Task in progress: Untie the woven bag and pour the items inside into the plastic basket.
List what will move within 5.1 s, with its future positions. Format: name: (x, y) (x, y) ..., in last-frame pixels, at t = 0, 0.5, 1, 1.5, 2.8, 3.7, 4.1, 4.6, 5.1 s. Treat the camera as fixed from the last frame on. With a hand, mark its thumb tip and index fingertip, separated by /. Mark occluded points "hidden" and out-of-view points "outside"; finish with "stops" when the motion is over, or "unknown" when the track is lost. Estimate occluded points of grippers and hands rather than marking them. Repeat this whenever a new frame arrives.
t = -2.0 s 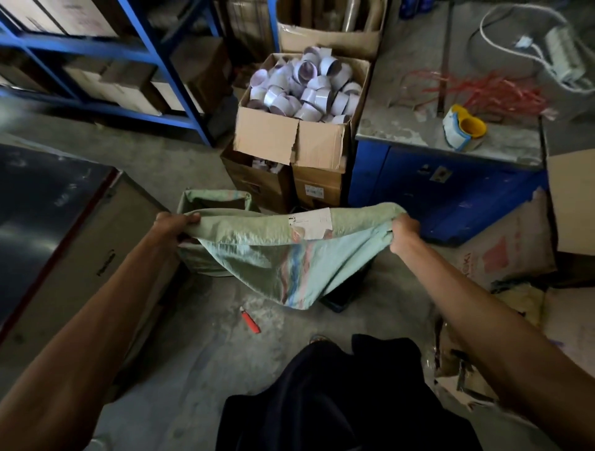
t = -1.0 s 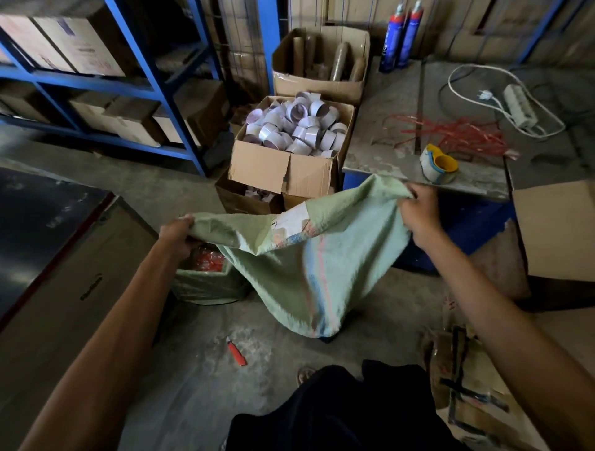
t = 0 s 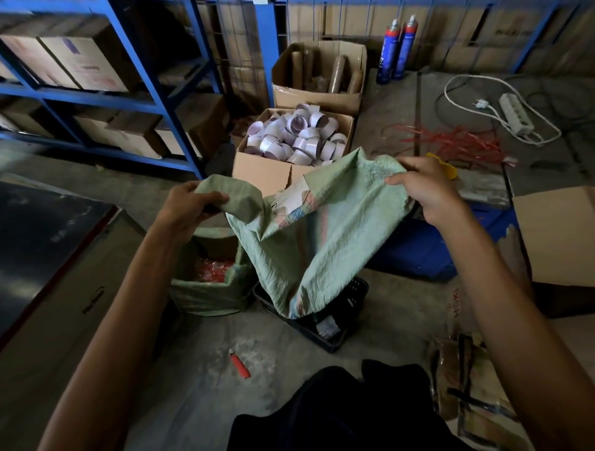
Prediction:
green woven bag: (311, 228) (311, 220) (314, 205) (313, 247) (317, 234) (285, 157) (281, 159) (283, 198) (266, 205)
left hand: (225, 196)/(217, 187) (237, 175)/(218, 156) (245, 131)/(239, 117) (309, 222)/(300, 164) (284, 250)/(256, 199) (311, 186)/(292, 168) (305, 168)/(300, 166) (330, 258)/(279, 221) (305, 212)/(294, 211)
right hand: (384, 180)/(377, 165) (388, 165)/(386, 149) (387, 110)/(386, 95) (315, 180)/(316, 162) (335, 203)/(332, 202) (326, 280)/(361, 203) (313, 227)/(328, 213) (294, 196)/(298, 183) (311, 248)/(331, 199)

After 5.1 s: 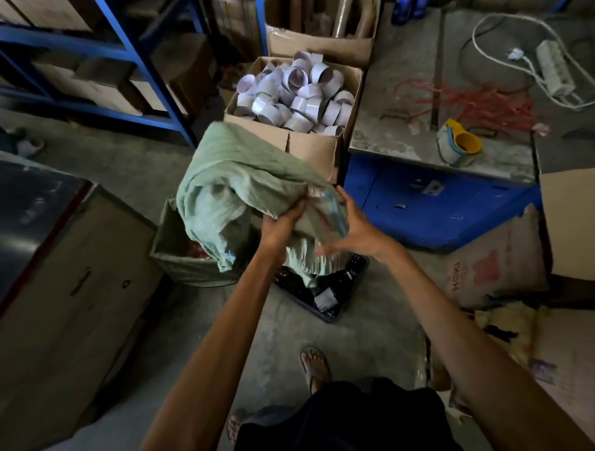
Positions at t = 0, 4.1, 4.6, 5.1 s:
green woven bag: (260, 195) (282, 275) (266, 258) (257, 245)
right hand: (313, 251)/(337, 186) (318, 282)/(314, 281) (304, 272)/(305, 249) (289, 294)/(316, 220)

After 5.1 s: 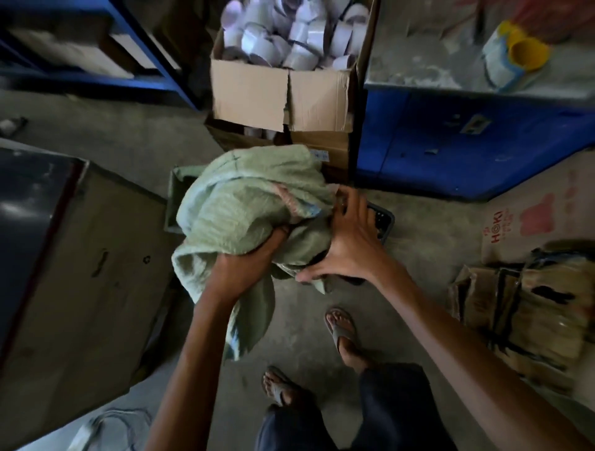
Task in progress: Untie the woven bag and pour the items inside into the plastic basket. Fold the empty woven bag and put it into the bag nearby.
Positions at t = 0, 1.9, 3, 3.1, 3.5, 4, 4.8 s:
green woven bag: (251, 223) outside outside outside outside (45, 200) (177, 193)
left hand: (283, 226)/(272, 211) (28, 141)/outside unknown
right hand: (295, 278)/(324, 183) outside unknown

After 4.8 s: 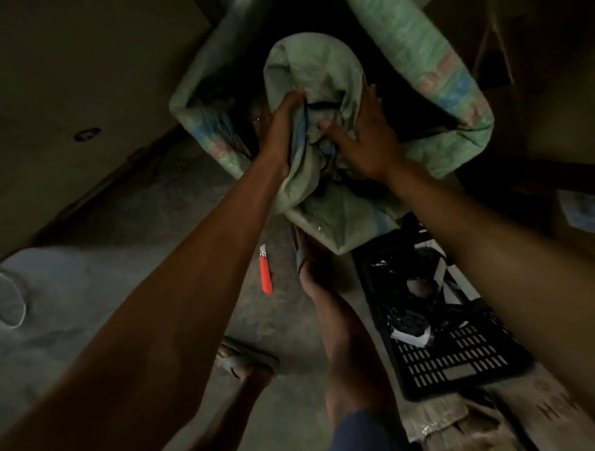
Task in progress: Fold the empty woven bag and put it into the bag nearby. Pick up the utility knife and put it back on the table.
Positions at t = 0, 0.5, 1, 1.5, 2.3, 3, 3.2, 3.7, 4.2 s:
green woven bag: (314, 112) (348, 148) outside stops
red utility knife: (265, 271) (265, 271) (265, 271) (265, 267) (264, 273) outside hidden hidden hidden
left hand: (306, 98)/(294, 110) (294, 155)/(272, 140) (202, 342)/(183, 315) (220, 305)/(199, 282) (204, 305)/(185, 290) outside unknown
right hand: (322, 120)/(358, 85) (345, 183)/(361, 144) (247, 341)/(258, 320) (249, 286)/(269, 272) (248, 285)/(262, 268) outside unknown

